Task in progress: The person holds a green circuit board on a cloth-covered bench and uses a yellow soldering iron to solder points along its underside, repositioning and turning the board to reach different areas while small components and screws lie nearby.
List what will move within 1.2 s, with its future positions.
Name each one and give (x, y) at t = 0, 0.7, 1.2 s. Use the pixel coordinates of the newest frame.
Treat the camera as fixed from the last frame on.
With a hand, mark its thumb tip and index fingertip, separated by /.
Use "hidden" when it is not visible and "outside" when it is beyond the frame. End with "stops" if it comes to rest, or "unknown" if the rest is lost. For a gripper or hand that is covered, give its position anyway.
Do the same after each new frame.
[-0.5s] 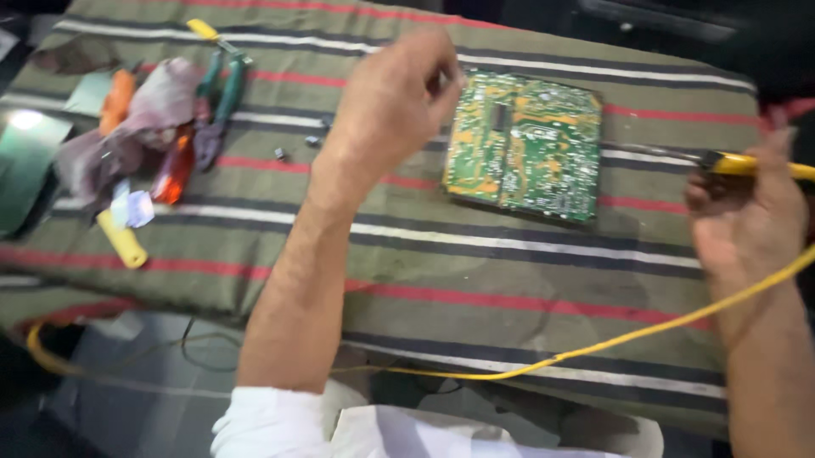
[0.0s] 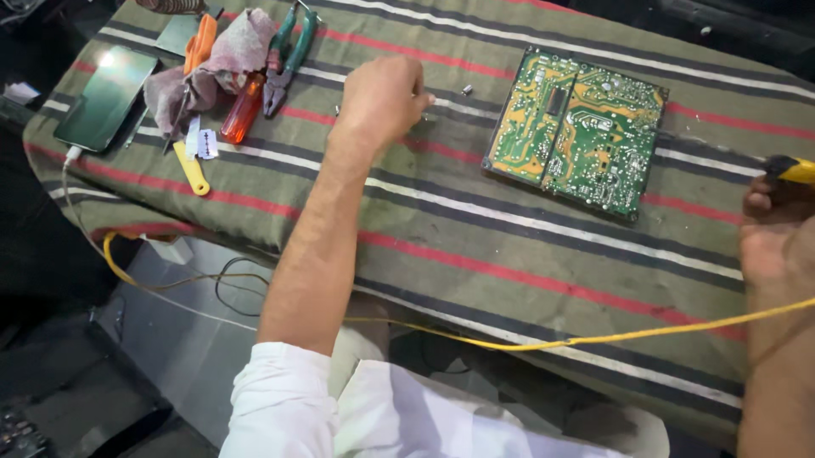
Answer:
yellow soldering iron: (787, 169) (812, 212) outside
small black capacitor: hidden (435, 153) (504, 267)
left hand: (428, 98)/(412, 94) (440, 168)/(439, 151) (510, 282)/(512, 261)
right hand: outside/(799, 174) outside outside

